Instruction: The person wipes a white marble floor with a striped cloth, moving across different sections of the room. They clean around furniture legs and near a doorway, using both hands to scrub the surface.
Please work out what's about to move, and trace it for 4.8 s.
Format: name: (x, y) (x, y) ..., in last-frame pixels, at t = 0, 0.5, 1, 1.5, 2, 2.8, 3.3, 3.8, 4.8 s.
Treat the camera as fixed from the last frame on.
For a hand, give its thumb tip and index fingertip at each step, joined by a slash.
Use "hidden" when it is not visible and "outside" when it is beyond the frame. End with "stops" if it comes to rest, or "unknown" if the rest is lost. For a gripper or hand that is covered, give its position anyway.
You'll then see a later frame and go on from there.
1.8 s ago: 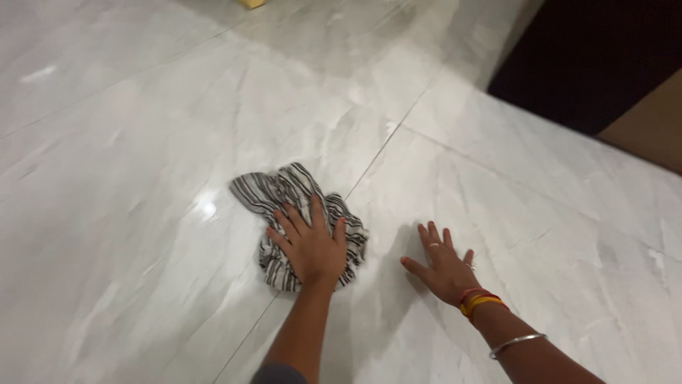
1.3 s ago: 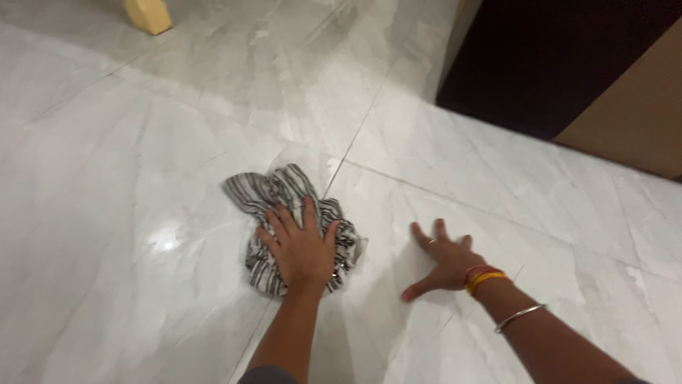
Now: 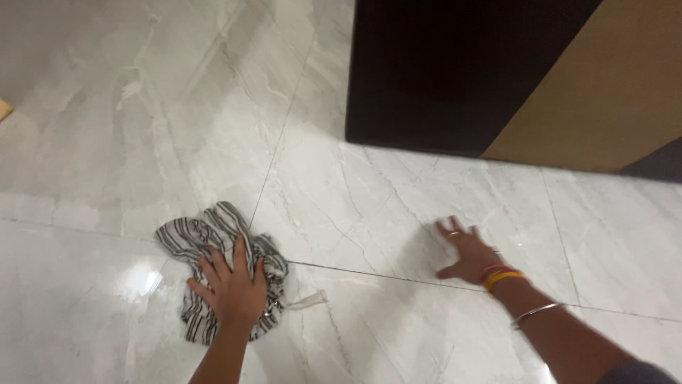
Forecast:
black and white striped cloth: (225, 272) (320, 199) (483, 274) (504, 338) (243, 264) (233, 304) (286, 292) (468, 320) (462, 316)
left hand: (260, 262)/(236, 238) (354, 207)/(340, 175) (492, 305)/(521, 283) (510, 358)/(531, 349) (265, 266)/(253, 237) (259, 298)/(244, 273) (315, 292)/(305, 259) (498, 341)/(501, 307) (483, 335)/(494, 312)
right hand: (438, 279)/(436, 221) (416, 293)/(435, 213) (544, 288)/(548, 267) (545, 366)/(562, 341) (358, 314)/(374, 278) (355, 343)/(366, 290) (460, 368)/(473, 320) outside/(535, 333) (488, 366)/(503, 325)

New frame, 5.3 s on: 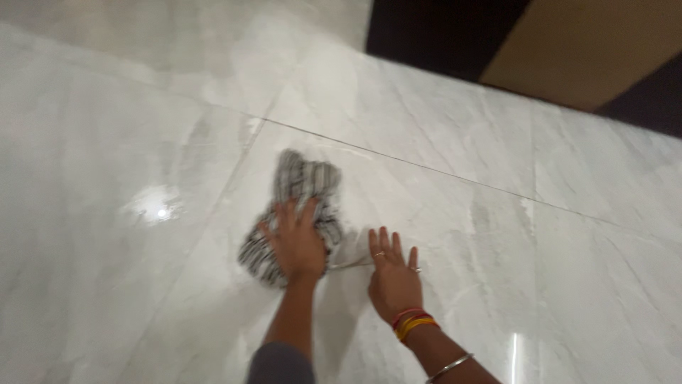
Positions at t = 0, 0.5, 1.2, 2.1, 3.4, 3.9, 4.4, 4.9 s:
black and white striped cloth: (295, 220) (203, 289) (207, 279) (435, 264) outside (267, 348) outside outside
left hand: (311, 231)/(311, 200) (231, 290)/(216, 256) (236, 280)/(220, 248) (461, 274)/(462, 245) outside (298, 349)/(291, 315) outside/(305, 367) outside
right hand: (383, 274)/(375, 230) (309, 327)/(307, 271) (321, 326)/(306, 269) (541, 306)/(535, 271) (212, 377)/(181, 340) (385, 346)/(369, 311) outside/(340, 368) outside

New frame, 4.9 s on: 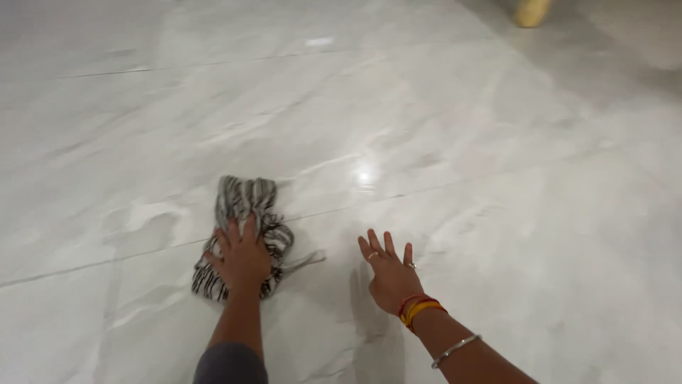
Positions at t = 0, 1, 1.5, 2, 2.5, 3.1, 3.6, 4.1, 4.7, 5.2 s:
black and white striped cloth: (243, 238) (122, 347) (292, 278) (335, 275) (402, 245) (642, 346) (545, 293) (394, 282) (279, 213) (132, 314)
left hand: (261, 238)/(250, 214) (158, 329)/(129, 311) (320, 286)/(315, 254) (354, 280)/(352, 252) (426, 249)/(423, 227) (674, 381)/outside (551, 312)/(565, 286) (418, 301)/(415, 267) (293, 215)/(287, 192) (150, 300)/(129, 289)
right hand: (388, 280)/(363, 238) (243, 313)/(221, 277) (349, 327)/(331, 283) (525, 375)/(495, 316) outside/(615, 348) outside (616, 360)/(613, 303) (479, 276)/(470, 231) (346, 228)/(328, 184) (236, 278)/(194, 250)

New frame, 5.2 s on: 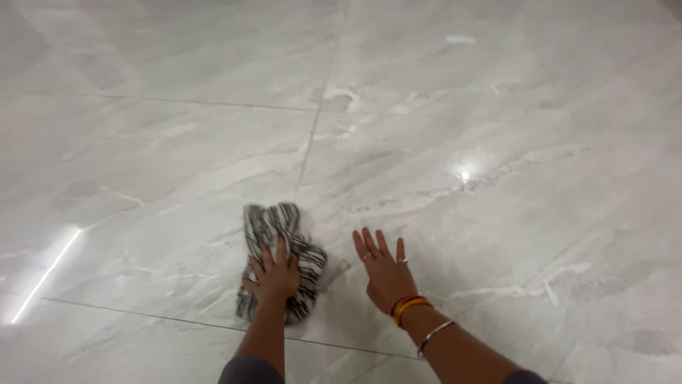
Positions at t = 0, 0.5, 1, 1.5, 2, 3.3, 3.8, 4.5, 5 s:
black and white striped cloth: (278, 262) (265, 245) (265, 245) (283, 282) (274, 301) (254, 303) (373, 305) outside outside
left hand: (295, 257)/(281, 239) (248, 259)/(250, 236) (243, 228)/(251, 208) (294, 281)/(278, 253) (318, 280)/(292, 250) (283, 277)/(257, 256) (408, 300)/(387, 269) outside outside
right hand: (383, 279)/(355, 234) (331, 241)/(303, 214) (303, 221)/(279, 193) (344, 279)/(343, 243) (414, 349)/(422, 307) (427, 337)/(401, 285) outside/(559, 351) outside outside

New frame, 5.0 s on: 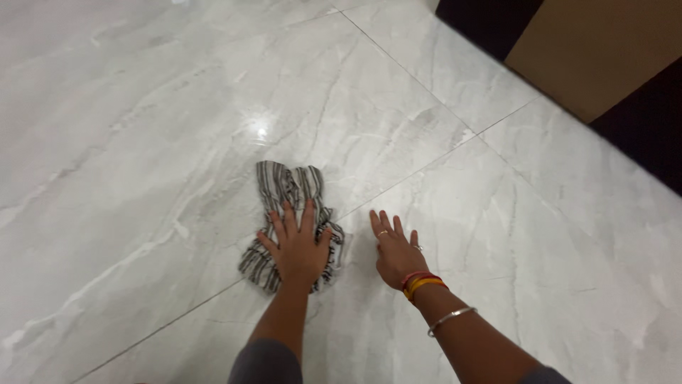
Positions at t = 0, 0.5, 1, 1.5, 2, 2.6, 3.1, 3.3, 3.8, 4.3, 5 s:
black and white striped cloth: (291, 227) (354, 233) (484, 237) (513, 222) (539, 202) (579, 234) (549, 193) (647, 206) (668, 234) (643, 226) outside
left hand: (331, 230)/(309, 201) (396, 234)/(366, 207) (538, 252)/(495, 213) (567, 243)/(525, 200) (571, 229)/(554, 188) (590, 258)/(590, 225) (574, 212)/(555, 181) (671, 239)/(673, 199) (676, 267)/outside (651, 251)/(658, 225) outside
right hand: (385, 249)/(375, 215) (492, 260)/(504, 229) (596, 319)/(621, 292) (678, 335)/outside outside outside outside outside outside outside outside

